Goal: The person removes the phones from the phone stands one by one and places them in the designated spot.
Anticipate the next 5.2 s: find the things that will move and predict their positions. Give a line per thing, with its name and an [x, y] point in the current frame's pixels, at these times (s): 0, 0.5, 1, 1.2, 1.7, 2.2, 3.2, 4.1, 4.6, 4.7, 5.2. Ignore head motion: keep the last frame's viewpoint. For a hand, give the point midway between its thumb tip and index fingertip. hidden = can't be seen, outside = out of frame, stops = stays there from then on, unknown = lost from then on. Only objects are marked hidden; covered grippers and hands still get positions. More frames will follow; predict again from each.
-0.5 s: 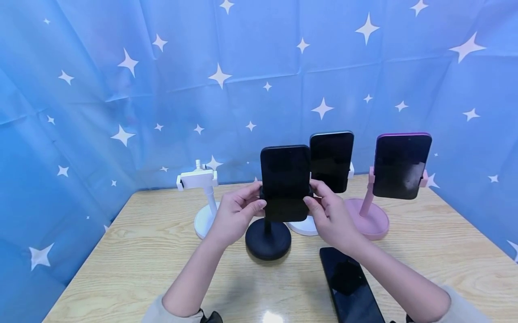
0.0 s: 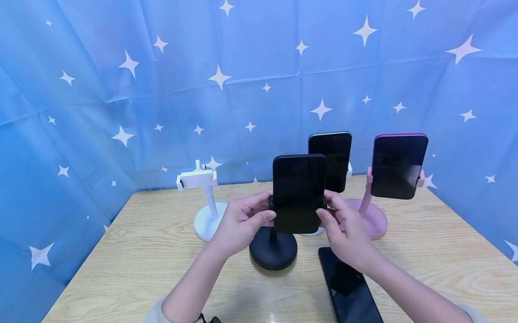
black phone: [299, 194] [305, 206] [307, 216] [308, 218] [306, 220] [298, 221] [291, 214] [292, 213] [296, 220] [299, 221] [308, 226]
black phone stand: [273, 239] [277, 248] [279, 255] [279, 256] [278, 257] [279, 257] [278, 255] [277, 254] [277, 255] [276, 255] [277, 259]
left hand: [284, 203] [291, 215] [292, 224] [291, 227] [289, 229] [299, 220] [296, 234] [293, 239] [297, 239] [299, 234] [304, 226]
right hand: [322, 202] [328, 216] [331, 226] [330, 228] [331, 220] [289, 197] [292, 195] [293, 199] [293, 205] [295, 205] [300, 208]

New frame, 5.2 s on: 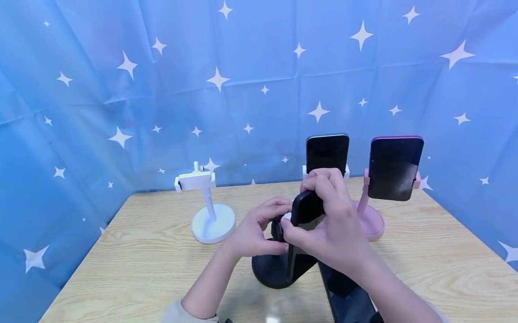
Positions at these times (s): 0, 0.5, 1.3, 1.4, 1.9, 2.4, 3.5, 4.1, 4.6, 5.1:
black phone: [306, 226] [325, 238] [378, 248] [382, 249] [396, 255] [404, 281] [396, 292] [395, 292] [388, 289] [385, 289]
black phone stand: [275, 260] [278, 260] [281, 256] [281, 257] [282, 245] [275, 224] [257, 205] [255, 204] stops
left hand: [302, 227] [309, 220] [309, 218] [310, 218] [303, 206] [293, 186] [278, 169] [278, 171] [274, 171] [273, 172]
right hand: [299, 209] [322, 210] [369, 214] [373, 214] [383, 220] [381, 243] [371, 254] [369, 253] [365, 255] [363, 257]

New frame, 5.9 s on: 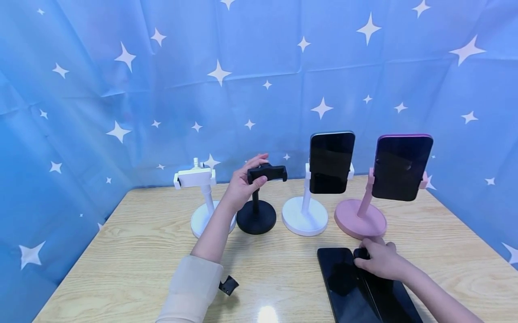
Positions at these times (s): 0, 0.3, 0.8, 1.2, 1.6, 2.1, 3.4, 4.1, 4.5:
white phone stand: [306, 202] [306, 202] [306, 202] [306, 202] [306, 202] [306, 202] [306, 202] [306, 202] [311, 212]
left hand: [274, 170] [273, 169] [273, 169] [269, 168] [267, 185] [294, 207] [316, 182] [315, 171] [316, 167]
right hand: [364, 257] [364, 256] [364, 257] [363, 258] [363, 256] [354, 240] [355, 190] [353, 179] [354, 171]

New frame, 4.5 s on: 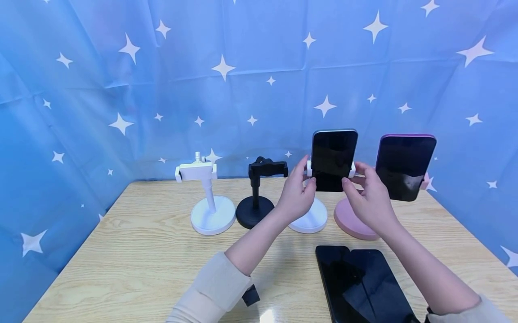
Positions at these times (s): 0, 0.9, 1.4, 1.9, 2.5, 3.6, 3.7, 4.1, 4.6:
phone with light blue edge: [333, 161] [333, 161] [334, 163] [335, 165] [336, 169] [318, 207] [318, 208] [316, 216] [316, 217]
white phone stand: [311, 209] [311, 208] [311, 208] [310, 213] [308, 216] [286, 254] stops
left hand: [318, 165] [319, 166] [322, 168] [322, 172] [320, 177] [300, 215] [300, 217] [299, 227] [299, 227]
right hand: [356, 170] [357, 167] [358, 170] [357, 172] [359, 179] [344, 219] [343, 220] stops

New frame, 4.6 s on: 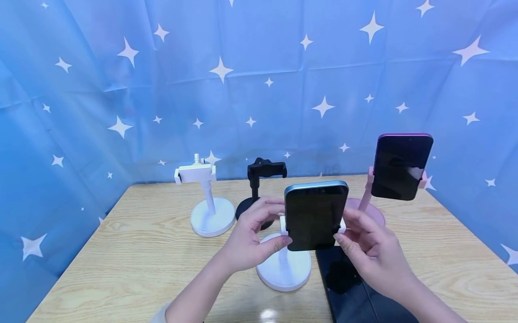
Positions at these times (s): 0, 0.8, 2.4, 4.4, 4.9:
phone with light blue edge: [315, 216] [311, 216] [309, 219] [320, 225] [338, 234]
left hand: [298, 227] [307, 221] [304, 228] [308, 223] [313, 216]
right hand: [341, 222] [304, 207] [302, 199] [316, 212] unknown

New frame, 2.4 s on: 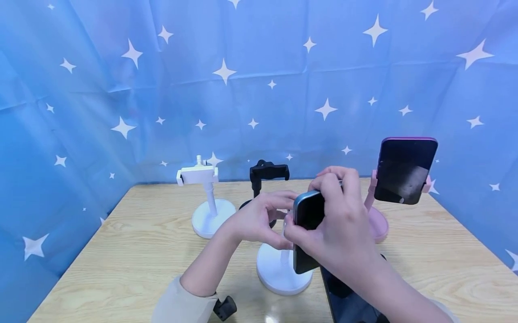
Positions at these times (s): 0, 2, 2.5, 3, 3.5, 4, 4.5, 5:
phone with light blue edge: [312, 223] [322, 228] [341, 238] [362, 248] [384, 259] [419, 287] [429, 293] [431, 295]
white phone stand: [285, 257] [283, 260] [284, 260] [285, 257] [287, 252] [293, 239] [296, 223] [300, 217]
left hand: [306, 231] [311, 226] [316, 219] [318, 213] [322, 207] [325, 192] [329, 174] [335, 167]
right hand: [305, 202] [318, 215] unknown

